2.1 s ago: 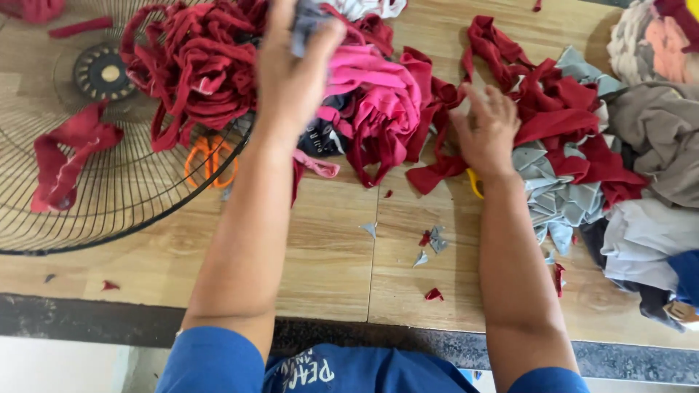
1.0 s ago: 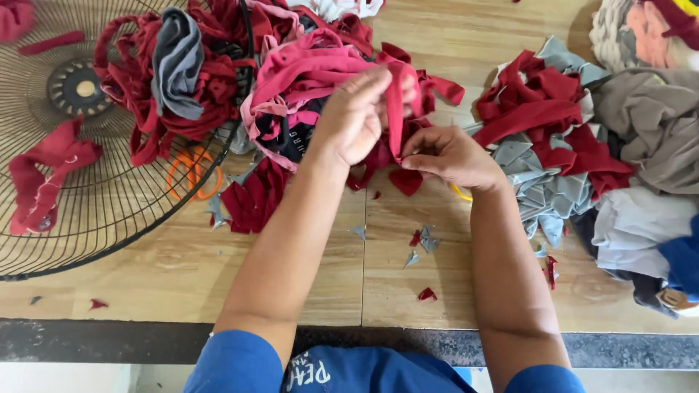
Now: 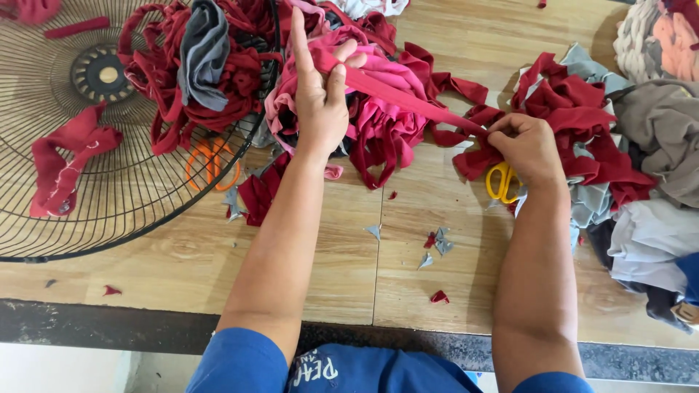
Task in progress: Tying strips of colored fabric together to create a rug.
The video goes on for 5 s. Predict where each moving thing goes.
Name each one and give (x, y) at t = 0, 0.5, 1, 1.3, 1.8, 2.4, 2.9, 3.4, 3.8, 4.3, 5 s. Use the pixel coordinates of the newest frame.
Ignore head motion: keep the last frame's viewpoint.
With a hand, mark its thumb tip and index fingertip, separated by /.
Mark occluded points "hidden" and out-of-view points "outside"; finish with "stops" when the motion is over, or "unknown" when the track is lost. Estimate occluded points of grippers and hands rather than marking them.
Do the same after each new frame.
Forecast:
long red fabric strip: (413, 104) (410, 101) (409, 108) (438, 135) (471, 127) (471, 125) (428, 111) (415, 103) (415, 102) (445, 84) (457, 137)
left hand: (342, 68)/(295, 21) (331, 61)/(319, 48) (303, 52)/(303, 48) (352, 80)/(342, 65) (365, 178)/(350, 145) (375, 133)/(372, 100) (369, 131)/(367, 123) (364, 128)/(366, 119) (361, 133)/(366, 116) (363, 130)/(372, 117) (420, 175)/(433, 129)
right hand: (493, 136)/(489, 134) (494, 139)/(490, 136) (491, 133)/(490, 132) (489, 134)/(489, 133) (535, 110)/(536, 111) (514, 118)/(516, 114) (405, 66)/(404, 52) (390, 58)/(397, 49) (395, 60)/(396, 46) (473, 81)/(468, 73) (475, 176)/(469, 169)

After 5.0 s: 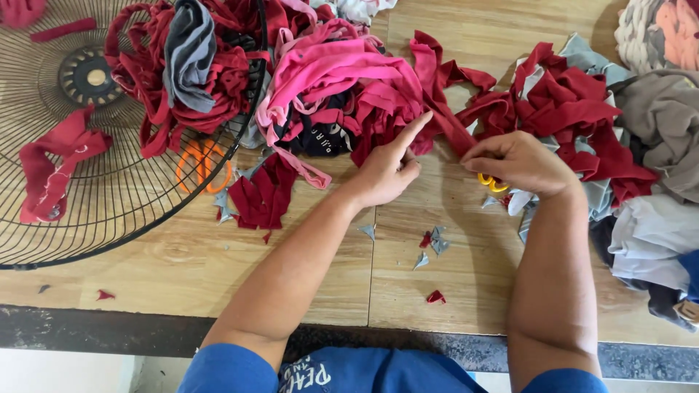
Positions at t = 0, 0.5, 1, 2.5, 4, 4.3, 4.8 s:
long red fabric strip: (453, 129) (428, 125) (418, 120) (413, 127) (399, 122) stops
left hand: (415, 169)/(428, 121) (397, 145)/(400, 128) (386, 123)/(376, 90) (399, 134)/(402, 96) (399, 131)/(397, 115) (389, 121)/(395, 115) (396, 124)/(398, 124)
right hand: (472, 169)/(466, 161) (435, 123)/(440, 111) (430, 109)/(429, 97) (411, 139)/(414, 123) (401, 128)/(398, 123) (404, 123)/(398, 120) (403, 123)/(398, 120)

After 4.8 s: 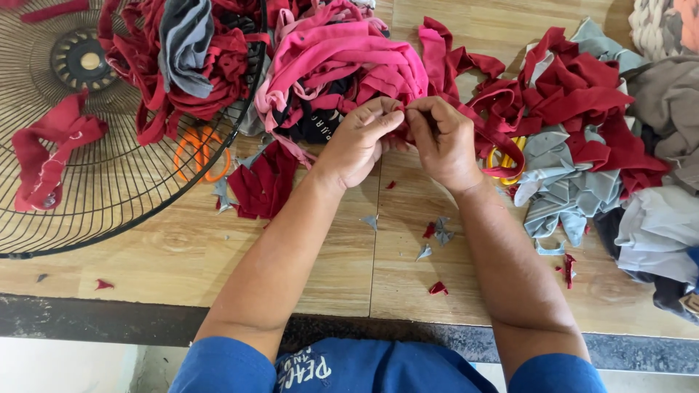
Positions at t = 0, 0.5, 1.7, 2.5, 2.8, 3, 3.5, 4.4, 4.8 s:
long red fabric strip: (403, 114) (381, 117) (415, 110) (363, 131) (362, 130) (347, 141) (338, 155) (403, 106) (406, 110)
left hand: (403, 113)/(406, 113) (334, 78)/(337, 76) (410, 107)/(419, 96) (333, 83)/(327, 81) (337, 86)/(331, 82) (338, 86)/(332, 80) (340, 87)/(333, 81) (392, 95)/(391, 96) (394, 98)/(399, 97)
right hand: (411, 112)/(405, 109) (403, 142)/(407, 138) (420, 105)/(415, 125) (501, 93)/(502, 103) (392, 142)/(385, 132) (351, 165)/(335, 156) (348, 171)/(348, 162) (415, 103)/(414, 101) (416, 109)/(421, 104)

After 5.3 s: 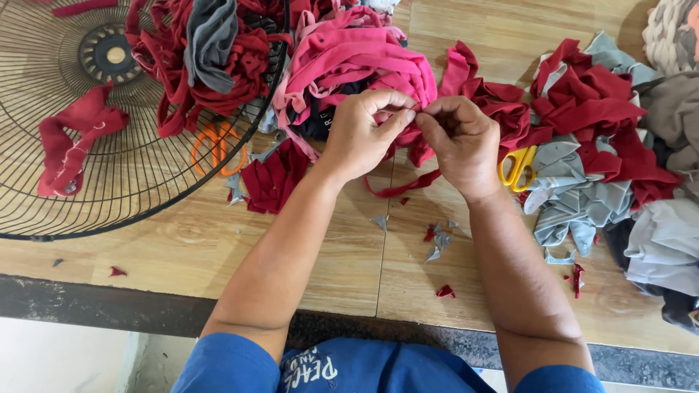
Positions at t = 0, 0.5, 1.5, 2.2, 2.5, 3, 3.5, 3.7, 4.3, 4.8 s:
long red fabric strip: (419, 115) (417, 117) (420, 119) (419, 122) (420, 112) (430, 125) (441, 118) (430, 124) (440, 126) (430, 109)
left hand: (410, 117)/(416, 107) (407, 115)/(416, 106) (414, 119)/(424, 110) (417, 128)/(421, 119) (358, 69)/(376, 71) (419, 125)/(415, 118) (403, 107)/(406, 78) (420, 122)/(425, 110) (423, 115)/(428, 95) (381, 93)/(384, 97)
right hand: (419, 118)/(426, 113) (421, 117)/(423, 117) (432, 113)/(432, 107) (423, 130)/(424, 123) (434, 121)/(438, 112) (440, 119)/(442, 112) (469, 118)/(464, 113) (440, 126)/(434, 121) (450, 123)/(445, 118) (451, 120)/(452, 112)

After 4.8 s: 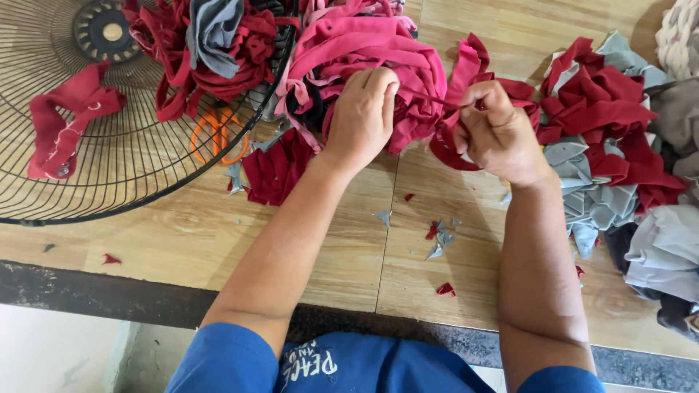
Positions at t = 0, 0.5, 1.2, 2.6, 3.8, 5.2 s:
long red fabric strip: (440, 104) (438, 118) (435, 115) (438, 115) (432, 116) (433, 111)
left hand: (391, 86)/(394, 90) (430, 121)/(438, 108) (427, 110)/(431, 110) (437, 116)/(442, 106) (420, 120)/(427, 118) (423, 112)/(427, 109)
right hand: (461, 116)/(463, 108) (444, 116)/(441, 116) (440, 121)/(440, 114) (433, 122)/(444, 102) (440, 115)/(437, 117) (450, 107)/(442, 110)

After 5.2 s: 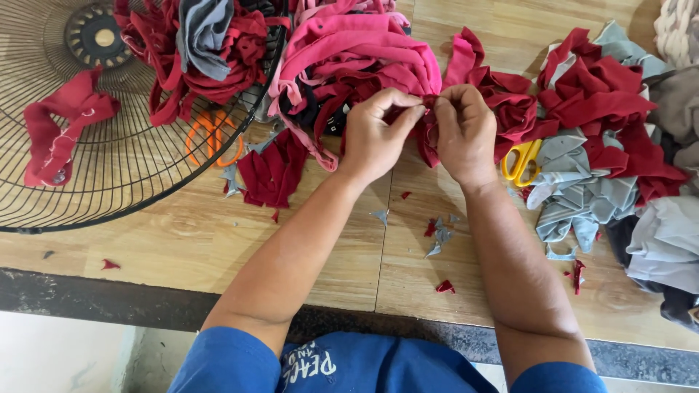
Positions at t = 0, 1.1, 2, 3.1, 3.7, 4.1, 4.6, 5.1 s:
left hand: (419, 108)/(422, 104) (421, 110)/(422, 100) (403, 117)/(402, 104) (423, 111)/(429, 108) (416, 110)/(420, 112) (409, 110)/(412, 105) (407, 111)/(411, 106) (390, 105)/(392, 105)
right hand: (446, 102)/(438, 105) (450, 98)/(439, 101) (461, 115)/(457, 108) (441, 106)/(440, 108) (437, 107)/(436, 110) (453, 97)/(449, 102) (451, 123)/(450, 115) (461, 116)/(462, 109)

